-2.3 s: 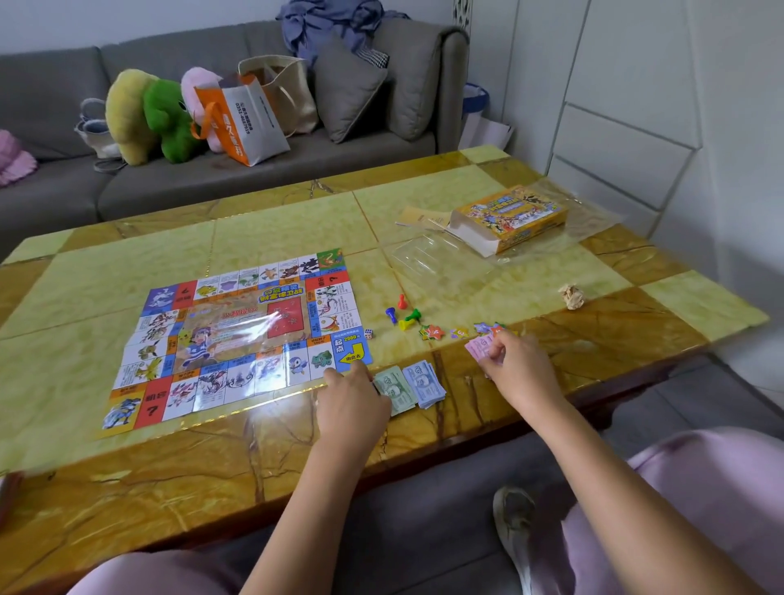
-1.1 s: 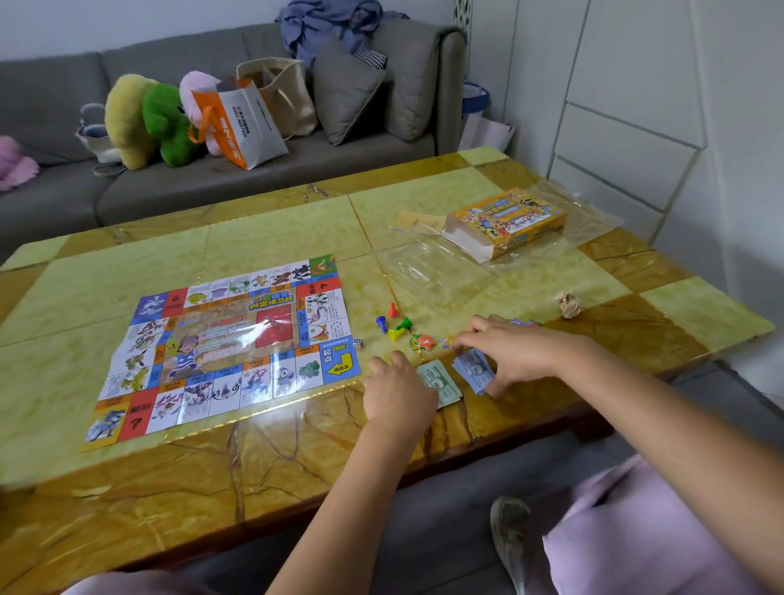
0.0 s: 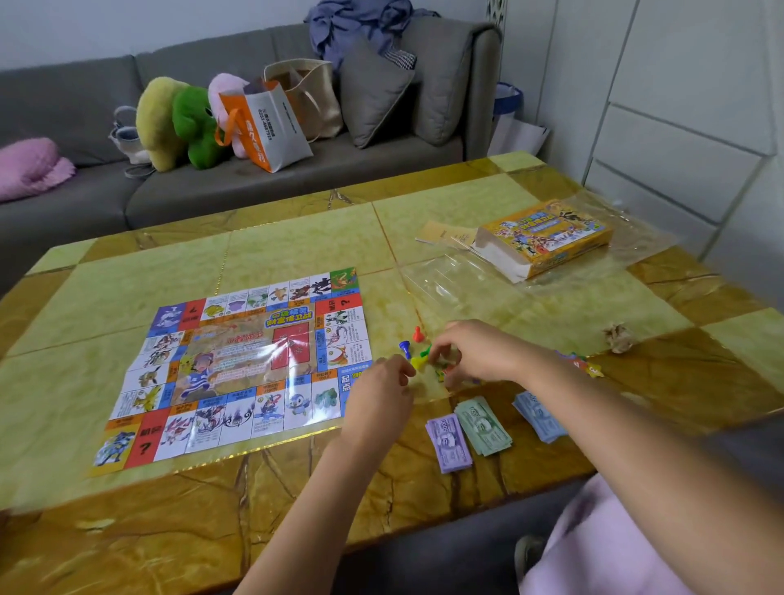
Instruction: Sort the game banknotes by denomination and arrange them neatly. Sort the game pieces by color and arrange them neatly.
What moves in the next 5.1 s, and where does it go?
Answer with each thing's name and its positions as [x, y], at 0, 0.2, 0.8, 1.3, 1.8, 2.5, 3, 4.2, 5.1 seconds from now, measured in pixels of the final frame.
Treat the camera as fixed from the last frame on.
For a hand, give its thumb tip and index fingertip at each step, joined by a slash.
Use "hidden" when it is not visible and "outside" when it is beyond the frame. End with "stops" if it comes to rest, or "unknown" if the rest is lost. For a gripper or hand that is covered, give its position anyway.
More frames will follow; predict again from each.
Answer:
bunch of mixed star tokens: [443, 366] [444, 367] hidden hidden hidden hidden [369, 382] [389, 358] [450, 339]
left hand: [406, 381]/[411, 367] [414, 376]/[426, 363] [389, 388]/[402, 387] [338, 468]/[351, 448] [312, 509]/[329, 482] [339, 493]/[371, 496] [361, 378]/[384, 380] [390, 360]/[416, 370] [452, 341]/[468, 347]
right hand: [441, 387]/[426, 361] [443, 380]/[432, 368] [411, 398]/[410, 385] [393, 443]/[369, 421] [356, 567]/[350, 510] [357, 494]/[335, 471] [375, 380]/[350, 356] [384, 373]/[371, 353] [493, 368]/[492, 356]

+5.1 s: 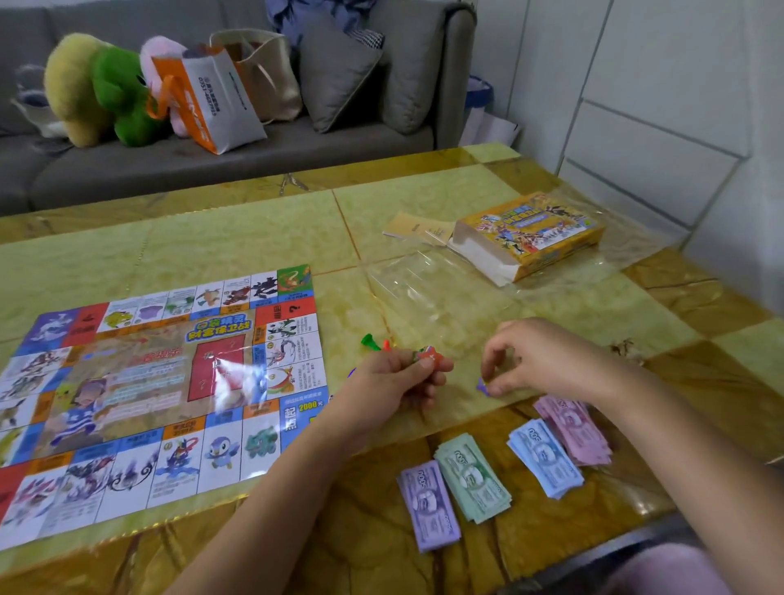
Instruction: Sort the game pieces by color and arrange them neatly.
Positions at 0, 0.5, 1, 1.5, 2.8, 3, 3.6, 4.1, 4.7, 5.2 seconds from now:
bunch of mixed star tokens: [428, 358] [408, 362] [390, 347] [395, 356] [417, 364] [403, 353] [403, 379] [403, 363] [404, 369] [404, 374]
red star token: hidden hidden [432, 377] [425, 401] stops
purple star token: hidden hidden hidden [421, 368] hidden hidden [467, 369] stops
purple star token: [484, 388] [414, 362] [397, 347] hidden [420, 362] [405, 351] hidden hidden hidden hidden
yellow star token: hidden hidden hidden hidden hidden hidden hidden hidden [491, 378] [445, 378]
left hand: [431, 361]/[452, 369] [432, 375]/[439, 380] [393, 346]/[410, 354] [413, 363]/[421, 373] [426, 372]/[437, 379] [414, 358]/[425, 369] [414, 376]/[422, 393] [408, 361]/[414, 379] [414, 369]/[425, 384] [412, 375]/[417, 390]
right hand: [481, 395]/[480, 380] [416, 366]/[422, 360] [432, 373]/[430, 367] [412, 351]/[416, 360] [436, 360]/[434, 364] [437, 349]/[431, 356] [474, 368]/[451, 359] [494, 397]/[482, 379] [495, 387]/[488, 377] [453, 352]/[453, 353]

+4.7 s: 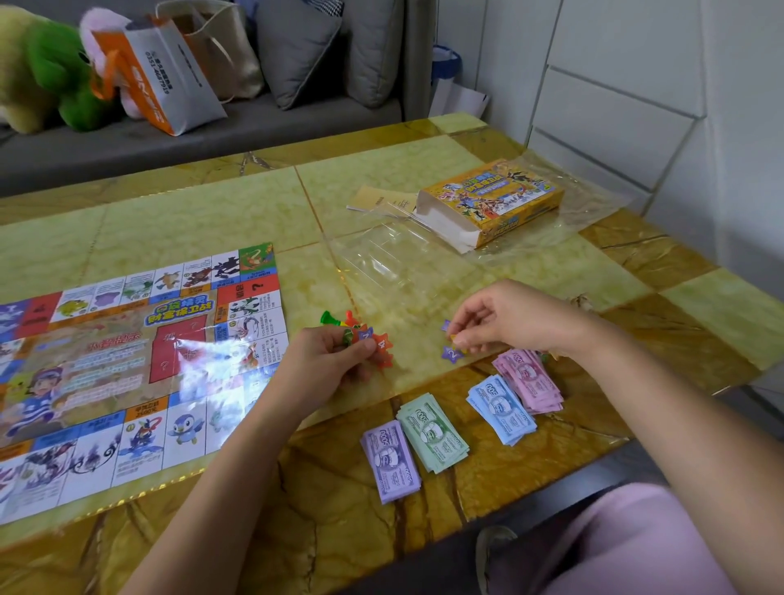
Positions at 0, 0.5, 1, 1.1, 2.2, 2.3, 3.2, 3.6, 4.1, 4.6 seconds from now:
bunch of mixed star tokens: [365, 336] [364, 340] [383, 331] [372, 326] [429, 318] [423, 321] [384, 306] [366, 308] [376, 311] [383, 310]
purple star token: hidden hidden [381, 326] [372, 322] [429, 312] [431, 319] [439, 305] [443, 326] [433, 333] [433, 333]
yellow star token: [451, 340] [406, 342] stops
red star token: hidden hidden hidden hidden [449, 322] [450, 321] [457, 310] [460, 327] [466, 319] [449, 306]
red star token: hidden hidden hidden hidden hidden hidden [389, 303] [368, 308] [378, 310] [396, 312]
left hand: [374, 336]/[386, 350] [373, 341]/[378, 355] [393, 326]/[401, 337] [379, 326]/[390, 332] [437, 323]/[439, 333] [437, 330]/[443, 338] [395, 312]/[407, 316] [374, 312]/[393, 317] [376, 311]/[402, 318] [391, 315]/[401, 319]
right hand: [455, 348]/[447, 339] [414, 318]/[414, 319] [440, 300]/[442, 309] [473, 288]/[475, 293] [453, 306]/[452, 307] [435, 326]/[438, 322] [444, 299]/[446, 304] [443, 317]/[448, 322] [453, 313]/[450, 309] [456, 308]/[444, 297]

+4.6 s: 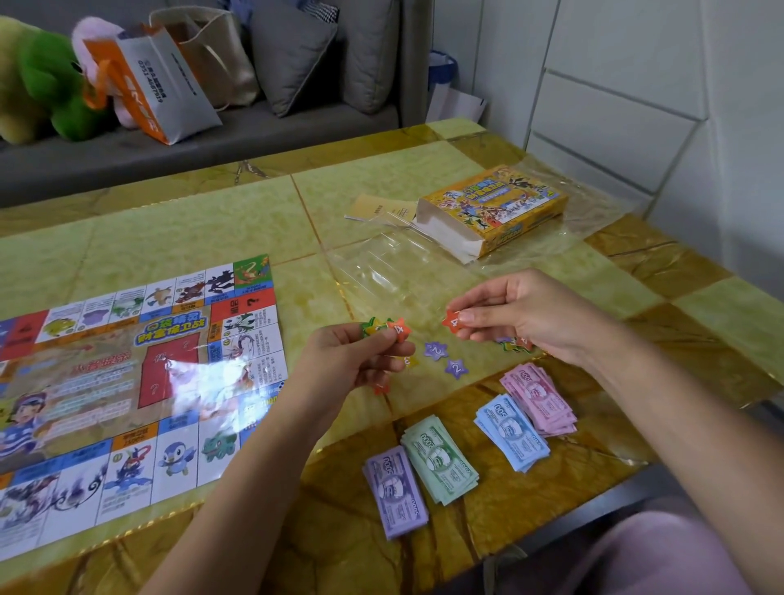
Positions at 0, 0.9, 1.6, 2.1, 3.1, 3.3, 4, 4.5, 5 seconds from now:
bunch of mixed star tokens: [385, 328] [344, 313] [345, 317] [334, 312] [363, 330] [368, 330] [369, 333] [368, 333] [375, 333]
purple star token: [456, 368] [456, 368] [456, 368] [456, 368] [456, 368] [452, 368] [451, 371] [451, 373] [438, 344]
red star token: [453, 321] [382, 382] stops
red star token: [398, 329] [364, 311] [387, 321] [377, 382] stops
green star token: hidden hidden [353, 316] [344, 310] [461, 340] hidden hidden hidden hidden
left hand: [393, 333]/[404, 337] [358, 315]/[362, 325] [350, 325]/[364, 327] [344, 317]/[352, 324] [361, 329]/[382, 336] [366, 329]/[388, 337] [369, 332]/[391, 342] [367, 331]/[390, 341] [375, 331]/[405, 337]
right hand: [461, 324]/[449, 313] [373, 314]/[381, 336] [385, 317]/[383, 323] [362, 360]/[391, 363] [449, 338]/[462, 329] [446, 383]/[449, 355] [445, 384]/[451, 354] [448, 384]/[446, 365] [441, 345]/[439, 337]

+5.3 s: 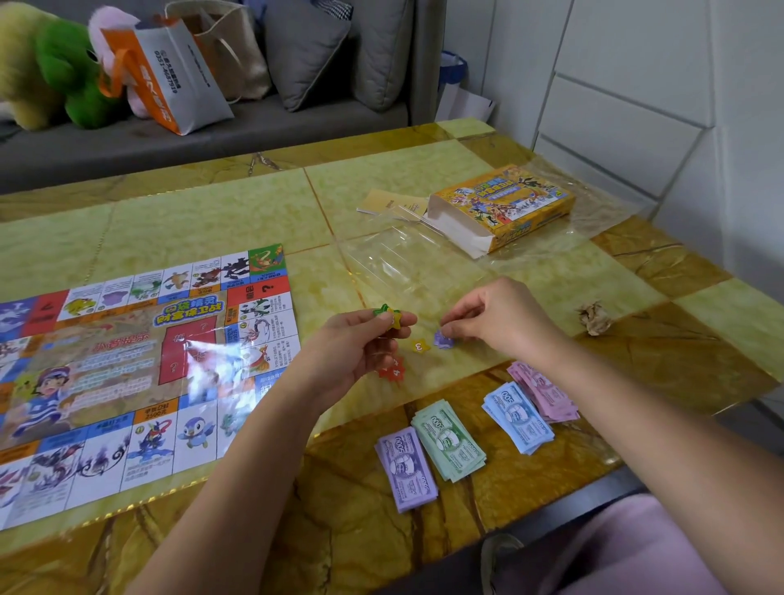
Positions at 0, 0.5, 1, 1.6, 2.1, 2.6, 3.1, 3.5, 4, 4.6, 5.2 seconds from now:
bunch of mixed star tokens: [387, 315] [385, 318] [341, 305] [385, 306] hidden hidden hidden hidden hidden hidden hidden
bunch of mixed star tokens: [519, 328] [519, 328] [519, 328] [519, 328] [519, 328] [519, 328] [519, 328] [519, 328] [540, 340] [534, 331] [483, 328]
yellow star token: [396, 319] [407, 323] [417, 335] [417, 343] stops
green star token: hidden hidden hidden [398, 311] [459, 296] [469, 328] stops
green star token: hidden hidden hidden [377, 303] [392, 301] [405, 312] [455, 309] [471, 323] [471, 329] stops
left hand: [392, 317]/[414, 321] [404, 320]/[410, 330] [340, 296]/[369, 296] [392, 315]/[410, 313] [408, 306]/[429, 305] [418, 322]/[428, 333] [442, 340]/[437, 357] [403, 315]/[401, 309] [452, 352]/[462, 347] [441, 340]/[453, 345] [432, 311]/[482, 317]
right hand: [436, 333]/[440, 320] [409, 320]/[414, 321] [418, 329]/[429, 340] [405, 306]/[417, 307] [456, 288]/[451, 278] [466, 325]/[470, 316] [460, 308]/[456, 308] [470, 316]/[479, 314] [543, 349]/[494, 322] [530, 322]/[509, 315] [453, 330]/[431, 307]

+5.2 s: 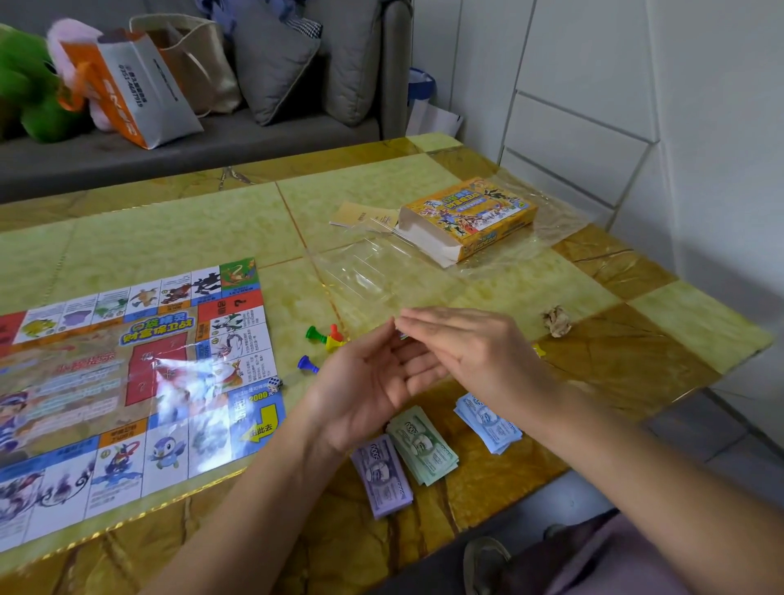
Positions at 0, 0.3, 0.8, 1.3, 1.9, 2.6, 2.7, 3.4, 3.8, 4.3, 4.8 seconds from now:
bunch of mixed star tokens: [432, 334] [390, 337] [399, 335] [394, 349] [324, 319] [362, 346] [367, 346] [360, 336] [376, 342] [379, 342] [366, 338]
red star token: hidden hidden [406, 327] [404, 328] [377, 360] [364, 378] stops
purple star token: hidden hidden hidden hidden [339, 303] [383, 338] [386, 339] [417, 338] [413, 345] stops
purple star token: hidden hidden hidden hidden hidden hidden hidden [375, 323] [392, 331] [393, 331] [412, 338]
left hand: [401, 319]/[449, 324] [387, 316]/[421, 314] [394, 334]/[418, 330] [393, 337]/[408, 331] [336, 309]/[343, 310] [374, 331]/[383, 334] [377, 331]/[386, 334] [371, 324]/[380, 331] [385, 333]/[393, 341] [385, 338]/[396, 340] [375, 331]/[383, 336]
right hand: [423, 337]/[401, 315] [405, 338]/[389, 315] [424, 315]/[421, 308] [397, 336]/[407, 339] [379, 354]/[381, 356] [371, 324]/[385, 330] [377, 326]/[388, 331] [418, 328]/[425, 331] [389, 316]/[400, 332] [398, 328]/[393, 328] [413, 334]/[410, 328]

